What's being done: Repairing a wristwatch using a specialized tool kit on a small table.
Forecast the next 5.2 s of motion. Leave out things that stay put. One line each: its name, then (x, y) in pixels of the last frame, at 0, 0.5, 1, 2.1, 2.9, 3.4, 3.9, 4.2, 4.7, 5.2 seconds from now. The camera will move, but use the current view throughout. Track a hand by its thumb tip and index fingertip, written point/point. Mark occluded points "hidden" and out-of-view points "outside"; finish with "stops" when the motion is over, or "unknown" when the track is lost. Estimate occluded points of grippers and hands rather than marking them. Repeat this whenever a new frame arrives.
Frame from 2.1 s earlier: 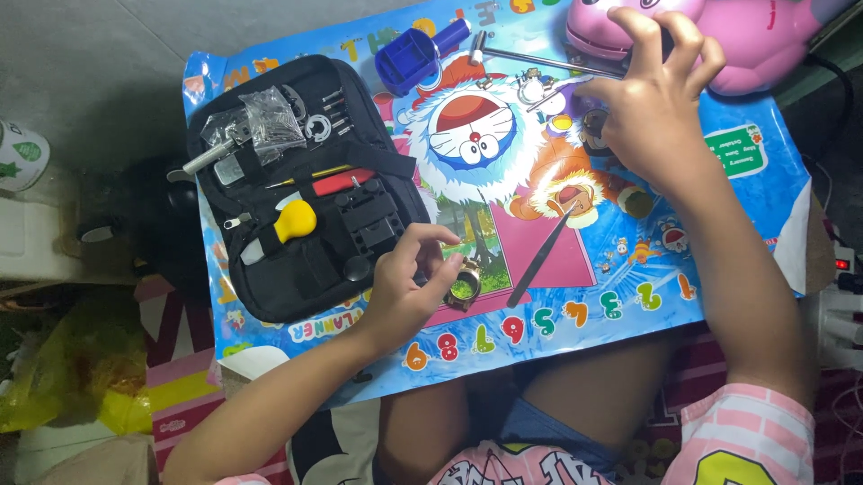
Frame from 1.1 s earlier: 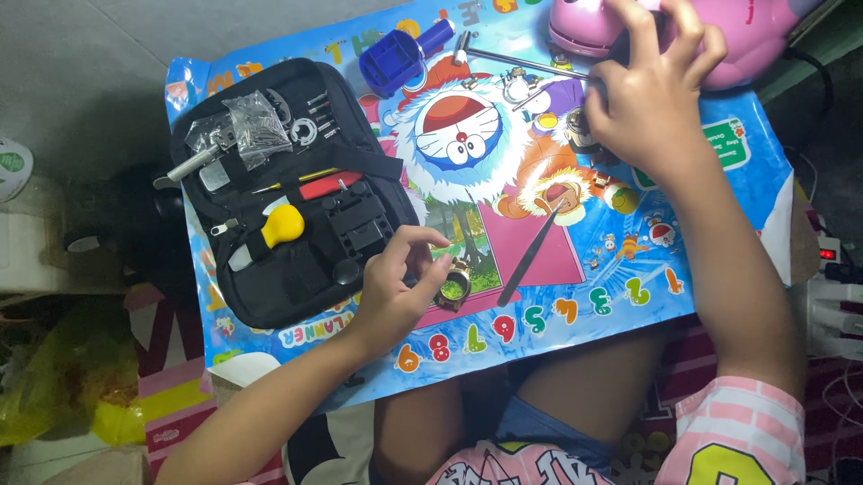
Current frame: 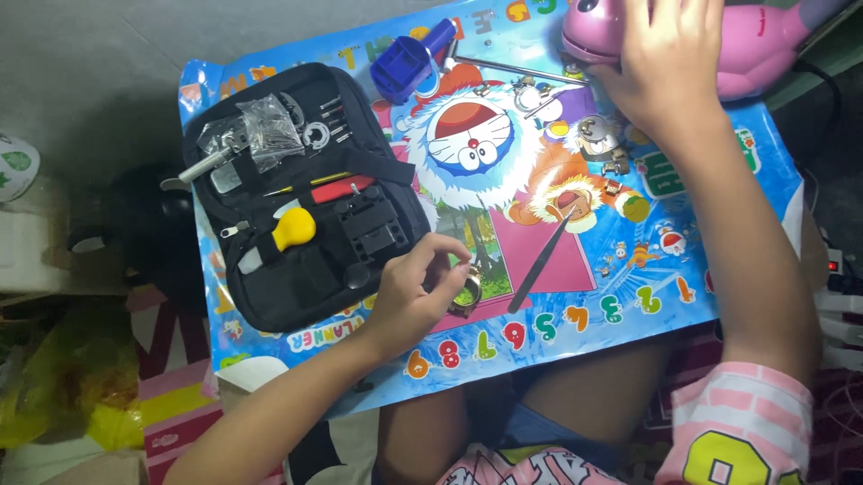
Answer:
pink dog-shaped desk lamp: (715, 43) (733, 31) (735, 9) (728, 7) stops
right hand: (595, 54)/outside (618, 37)/outside (623, 48)/outside (588, 56)/(589, 45) (592, 50)/(598, 47) (593, 57)/(597, 53) (585, 57)/(593, 59) (583, 63)/(590, 62) (562, 83)/(569, 83) (545, 96)/(549, 94)

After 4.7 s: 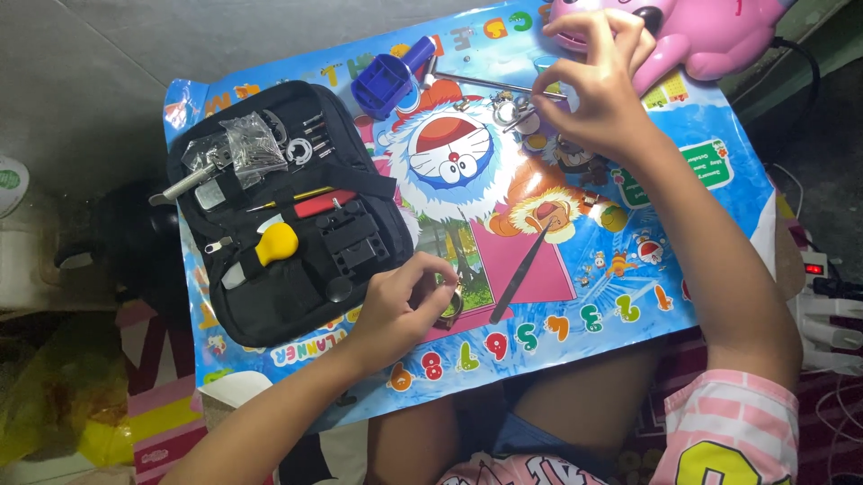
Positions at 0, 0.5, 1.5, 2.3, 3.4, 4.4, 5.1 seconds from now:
blue watch link remover tool: (384, 82) (384, 82) (384, 82) (384, 82) (384, 82) (384, 82) outside
right hand: (538, 96)/(544, 96) (522, 109)/(525, 107) (530, 107)/(532, 107) (513, 127)/(514, 119) (507, 126)/(508, 124) (469, 133)/(439, 118) (389, 13)/outside

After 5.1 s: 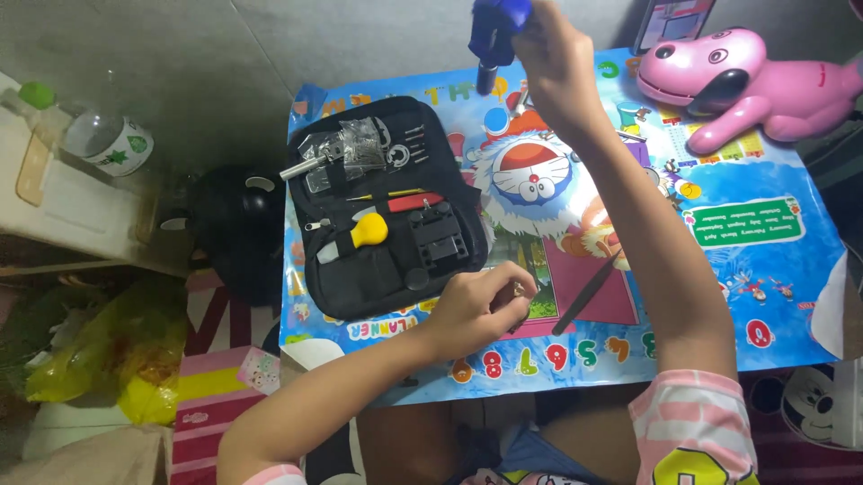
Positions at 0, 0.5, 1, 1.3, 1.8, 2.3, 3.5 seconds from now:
blue watch link remover tool: (496, 27) (507, 91) (513, 87) (497, 114) (500, 97) stops
left hand: (525, 307)/(528, 295) (524, 308)/(528, 298) (514, 307)/(524, 296) (525, 319)/(531, 309) (363, 166)/(350, 147) (369, 139)/(375, 128) (384, 140)/(386, 133)
right hand: (519, 46)/(517, 16) (514, 110)/(519, 80) (515, 102)/(530, 71) (525, 124)/(516, 60) (541, 70)/(538, 46) (570, 38)/outside (660, 12)/outside

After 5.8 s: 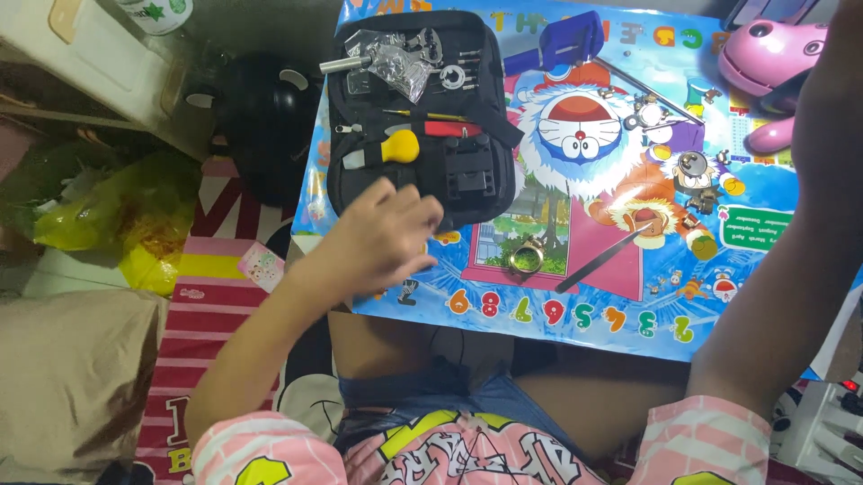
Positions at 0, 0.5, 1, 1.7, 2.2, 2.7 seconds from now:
left hand: (432, 256)/(415, 243) (449, 302)/(431, 298) (464, 308)/(451, 304) (405, 204)/(397, 172) (554, 277)/(553, 267) (550, 293)/(557, 282)

